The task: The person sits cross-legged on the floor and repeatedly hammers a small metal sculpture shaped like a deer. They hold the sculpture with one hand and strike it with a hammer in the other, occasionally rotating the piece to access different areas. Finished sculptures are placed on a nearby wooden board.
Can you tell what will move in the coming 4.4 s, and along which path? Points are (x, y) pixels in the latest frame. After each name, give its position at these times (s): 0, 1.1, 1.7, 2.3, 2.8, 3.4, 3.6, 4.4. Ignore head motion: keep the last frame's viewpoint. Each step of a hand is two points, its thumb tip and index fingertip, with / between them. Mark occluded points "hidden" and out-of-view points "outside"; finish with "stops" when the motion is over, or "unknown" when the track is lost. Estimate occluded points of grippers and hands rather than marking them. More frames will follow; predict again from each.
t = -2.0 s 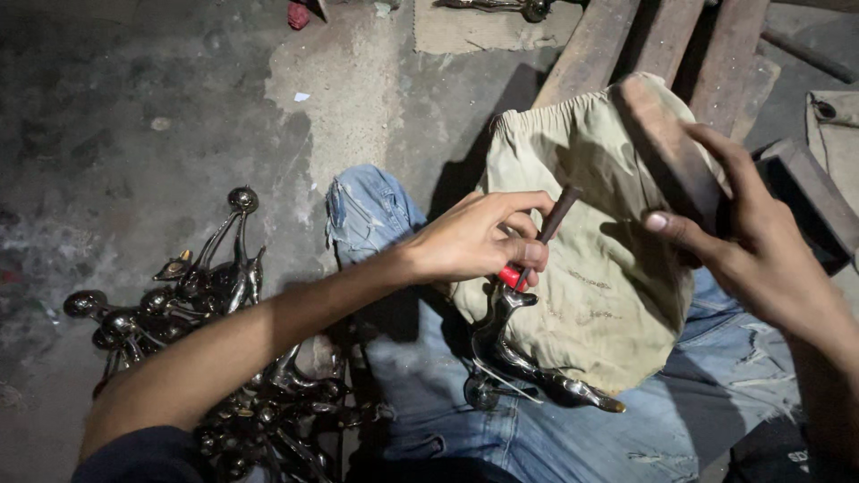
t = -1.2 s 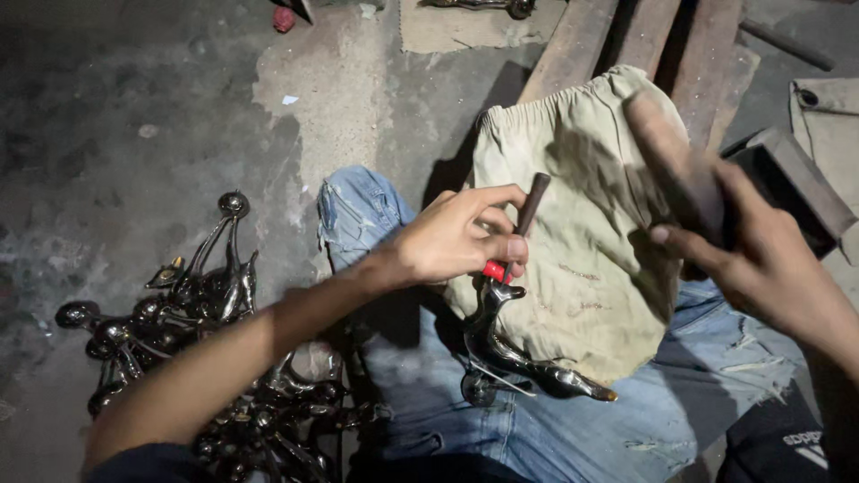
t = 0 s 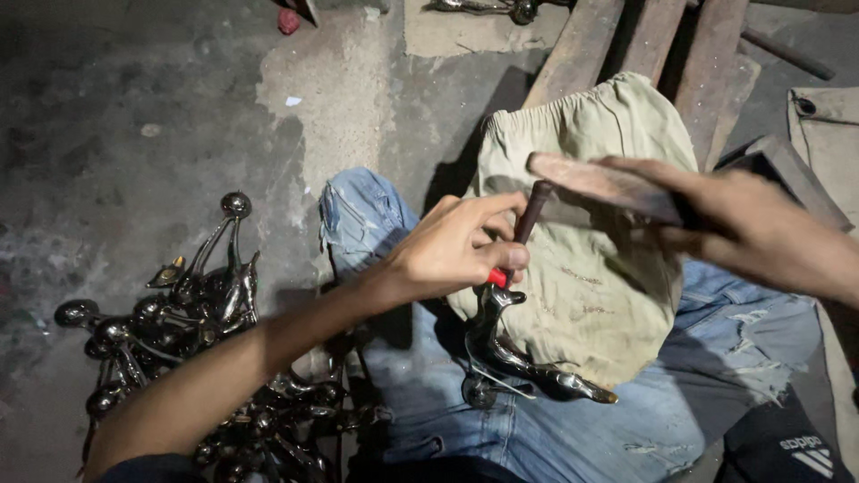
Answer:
dark metal deer sculpture: (497, 352) (497, 352) (497, 352) (497, 352) (510, 351) (502, 380) (531, 357) (611, 312)
metal chisel with red band: (525, 227) (532, 233) (532, 235) (412, 210) (434, 270) (436, 251) (471, 191) (547, 258)
flat wooden mallet stick: (620, 190) (647, 189) (700, 181) (701, 320) (684, 350) (600, 453) outside (795, 254)
left hand: (525, 257)/(538, 222) (525, 263)/(540, 233) (520, 263)/(535, 241) (432, 233)/(432, 222) (479, 268)/(450, 277) (486, 260)/(449, 270) (526, 214)/(489, 209) (606, 310)/(591, 216)
right hand: (642, 244)/(609, 160) (657, 245)/(656, 186) (654, 237)/(659, 196) (644, 365)/(668, 327) (619, 377)/(646, 343) (567, 433)/(583, 404) (613, 468)/(634, 437) (669, 286)/(731, 255)

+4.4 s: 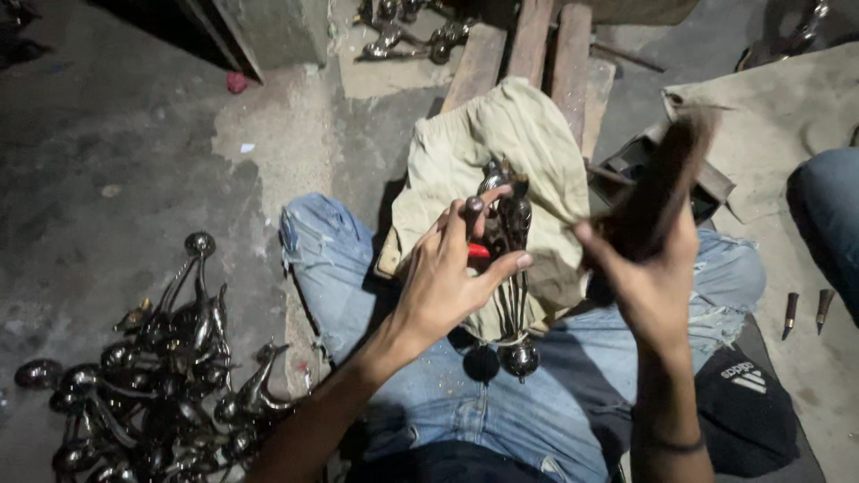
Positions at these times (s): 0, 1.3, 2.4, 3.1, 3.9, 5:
dark metal deer sculpture: (510, 235) (518, 212) stops
metal chisel with red band: (474, 225) (444, 343) (400, 224) (499, 189) (525, 225) (519, 218)
flat wooden mallet stick: (658, 188) (532, 326) (619, 247) (664, 296) (628, 210) (667, 295)
white string loop: (511, 338) hidden (510, 260) hidden hidden hidden
left hand: (530, 260)/(501, 184) (473, 374)/(459, 324) (438, 227)/(412, 225) (521, 214)/(523, 176) (533, 226)/(549, 196) (526, 228)/(546, 206)
right hand: (578, 235)/(617, 200) (524, 353)/(533, 311) (577, 277)/(595, 257) (625, 290)/(648, 281) (682, 218)/(701, 171) (622, 283)/(653, 279)

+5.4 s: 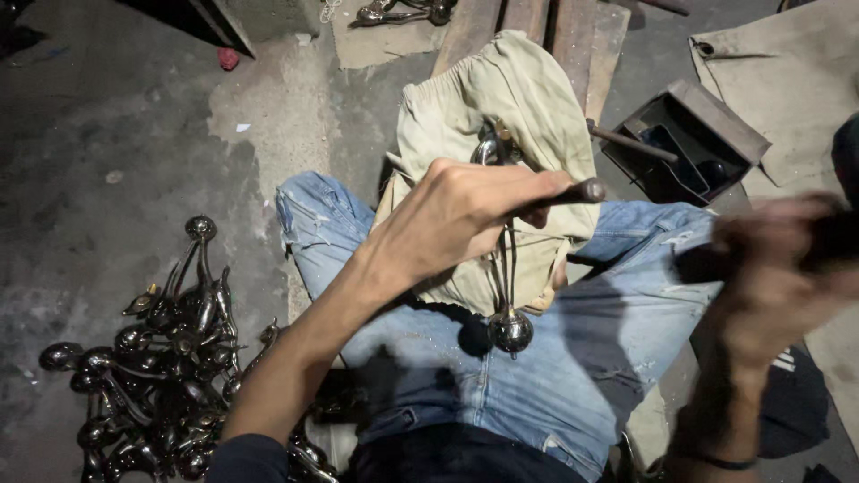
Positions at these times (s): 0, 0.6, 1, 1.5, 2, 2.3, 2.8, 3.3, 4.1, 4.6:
metal chisel with red band: (553, 197) (447, 133) (536, 95) (536, 112) (522, 98) (520, 101) (516, 105) (541, 86) (528, 70) (539, 77)
flat wooden mallet stick: (778, 252) (649, 245) (689, 215) (679, 28) outside outside (792, 9) (658, 80) (762, 143) (661, 43)
left hand: (511, 198)/(570, 182) (476, 160)/(474, 128) (510, 103)/(543, 60) (515, 120)/(542, 96) (511, 118)/(535, 76) (487, 122)/(526, 68) (487, 118)/(520, 84) (513, 111)/(550, 65) (511, 100)/(540, 46) (519, 99)/(545, 61)
right hand: (730, 226)/(755, 211) (621, 271)/(659, 254) (643, 238)/(660, 233) (726, 84)/(741, 16) (721, 68)/outside (711, 78)/(737, 12) (697, 63)/outside (682, 129)/(707, 41) (734, 194)/(751, 161) (727, 96)/(749, 17)

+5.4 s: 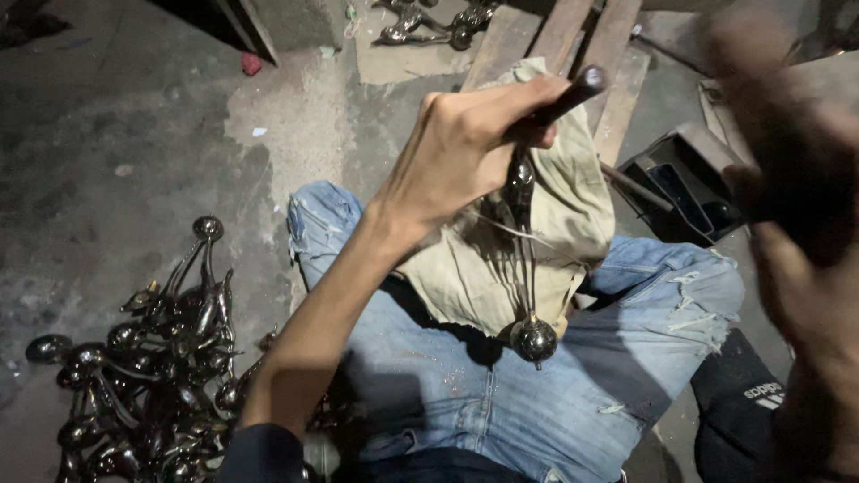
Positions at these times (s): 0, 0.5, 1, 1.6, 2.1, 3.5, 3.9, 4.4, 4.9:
metal chisel with red band: (557, 105) (548, 102) (563, 111) (525, 120) (519, 124) (441, 102) (484, 87) (501, 107) (495, 112)
flat wooden mallet stick: (772, 121) (773, 50) (812, 66) (629, 76) (587, 55) (664, 134) (712, 291) (813, 78) (494, 20)
left hand: (537, 126)/(570, 83) (525, 122)/(556, 91) (542, 125)/(571, 103) (504, 131)/(538, 101) (528, 133)/(537, 110) (487, 110)/(488, 102) (508, 111)/(497, 85) (499, 121)/(509, 92) (501, 128)/(508, 118)
right hand: (751, 201)/(790, 154) (766, 157)/(769, 113) (761, 138)/(763, 83) (719, 133)/(730, 67) (677, 97)/outside (718, 217)/(746, 134) (651, 304)/(676, 308) (703, 152)/(727, 103) (710, 10)/outside

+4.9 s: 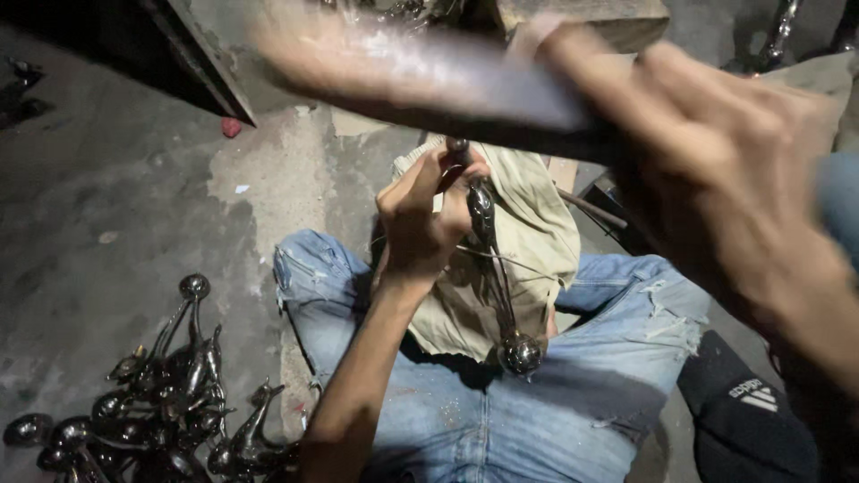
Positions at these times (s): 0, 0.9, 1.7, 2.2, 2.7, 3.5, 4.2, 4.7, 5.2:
dark metal deer sculpture: (482, 217) (482, 217) (482, 217) (482, 217) (482, 217) (478, 225) (465, 228) (439, 256) (441, 252)
metal chisel with red band: (458, 154) (463, 149) (468, 168) (464, 170) (392, 206) (398, 256) (415, 231) (344, 268) (362, 259)
flat wooden mallet stick: (443, 83) (509, 79) (499, 98) (535, 132) (670, 221) hidden hidden (530, 387) (530, 387)
white string loop: (491, 256) (491, 256) (491, 256) (491, 256) (491, 256) (473, 248) (497, 373) (527, 370) (525, 362)
left hand: (465, 168)/(470, 159) (458, 162)/(470, 140) (473, 168)/(476, 147) (465, 175)/(478, 152) (413, 207)/(402, 197) (429, 255)/(419, 253) (471, 228)/(432, 195) (398, 263)/(363, 267) (423, 264)/(372, 243)
right hand: (616, 63)/outside (634, 142)/(597, 74) (617, 131)/(592, 72) (632, 154)/(607, 78) (646, 282)/(692, 235) (504, 320)/(516, 261) (510, 409)/(498, 384) (515, 437)/(506, 410) (555, 395)/(542, 363)

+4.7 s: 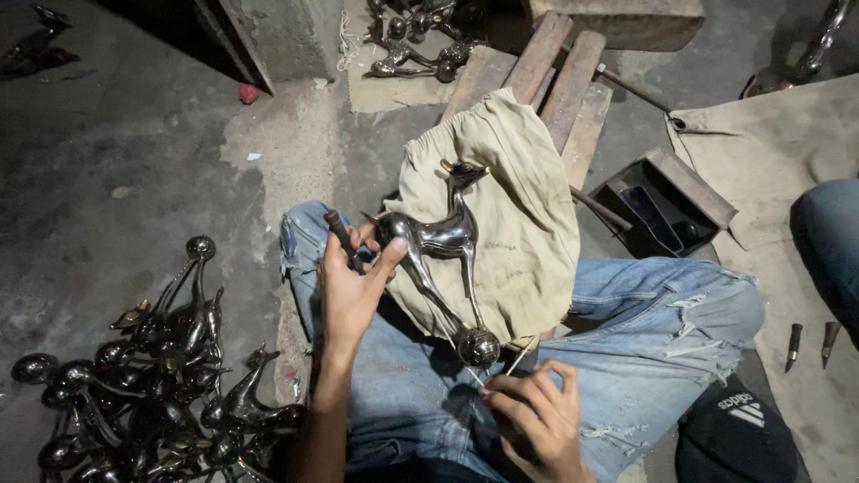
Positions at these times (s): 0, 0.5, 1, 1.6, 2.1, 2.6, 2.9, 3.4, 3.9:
dark metal deer sculpture: (440, 239) (444, 235) (454, 321) (471, 343) (468, 340) (471, 344) (480, 371) (483, 280) (484, 279)
metal chisel with red band: (346, 243) (365, 235) (345, 295) (385, 310) (394, 290) (386, 347) (392, 348) (470, 196) (361, 300)
white string loop: (517, 360) (516, 352) (515, 346) (490, 292) (475, 299) (451, 285) hidden hidden hidden
left hand: (400, 243)/(365, 244) (425, 246)/(376, 221) (406, 315)/(363, 292) (428, 335)/(404, 288) (428, 327)/(405, 251) (433, 353)/(400, 328) (429, 354)/(410, 341) (489, 227)/(493, 205) (393, 296)/(373, 307)
right hand: (498, 423)/(492, 396) (542, 387)/(532, 354) (546, 363)/(549, 354) (562, 349)/(590, 333) (572, 342)/(594, 326) (538, 373)/(532, 327) (556, 421)/(566, 386) (582, 398)/(588, 386) (605, 404)/(622, 374)

